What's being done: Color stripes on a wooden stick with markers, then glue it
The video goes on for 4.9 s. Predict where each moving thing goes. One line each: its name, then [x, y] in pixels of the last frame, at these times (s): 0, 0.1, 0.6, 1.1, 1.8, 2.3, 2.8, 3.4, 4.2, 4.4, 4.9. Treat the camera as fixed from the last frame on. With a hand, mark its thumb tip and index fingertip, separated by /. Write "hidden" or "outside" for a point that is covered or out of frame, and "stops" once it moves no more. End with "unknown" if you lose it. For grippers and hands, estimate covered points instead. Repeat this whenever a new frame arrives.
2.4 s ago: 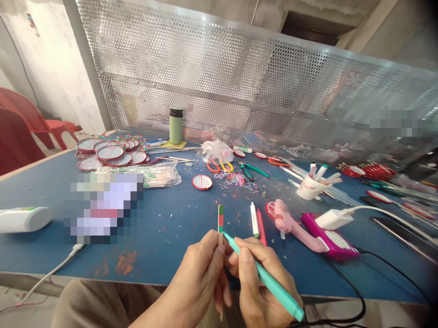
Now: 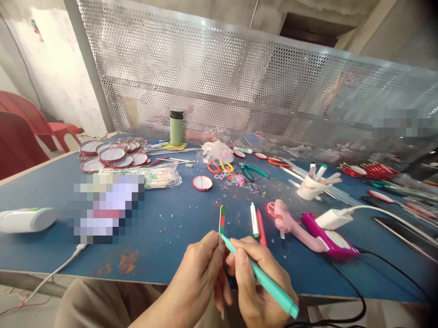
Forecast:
teal marker: [259, 274] [259, 274] [261, 274] [260, 274] [263, 275] [263, 276] [264, 277] [262, 276] [266, 279] [274, 280] [268, 281]
right hand: [240, 251]/[231, 246] [240, 251]/[231, 245] [242, 252]/[232, 245] [242, 252]/[232, 245] [243, 252]/[234, 245] [244, 252]/[234, 246] [246, 254]/[236, 247] [244, 253]/[234, 247] [248, 253]/[238, 246] [256, 254]/[246, 246] [250, 258]/[241, 249]

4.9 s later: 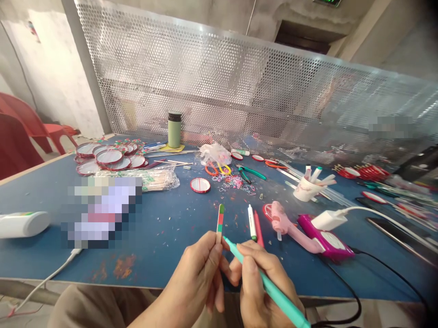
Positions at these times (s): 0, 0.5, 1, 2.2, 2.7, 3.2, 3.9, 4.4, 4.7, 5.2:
left hand: [228, 241]/[229, 259] [230, 242]/[227, 271] stops

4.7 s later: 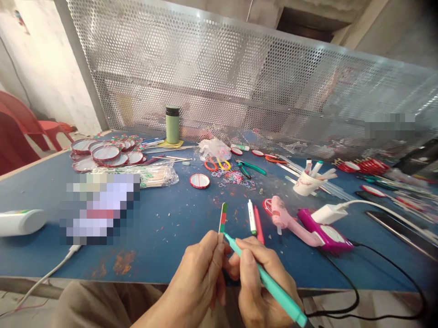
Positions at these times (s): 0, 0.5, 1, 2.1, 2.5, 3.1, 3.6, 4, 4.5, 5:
left hand: [232, 241]/[226, 266] [232, 240]/[228, 265] [227, 235]/[227, 256] [234, 242]/[231, 258] [236, 244]/[232, 264] stops
right hand: [246, 253]/[236, 245] [246, 252]/[237, 246] [252, 252]/[243, 243] [258, 256]/[249, 249] [253, 258]/[243, 247] [248, 259]/[239, 248] [249, 258]/[239, 249] [249, 259]/[240, 249] [252, 260]/[243, 250] [251, 261]/[244, 251]

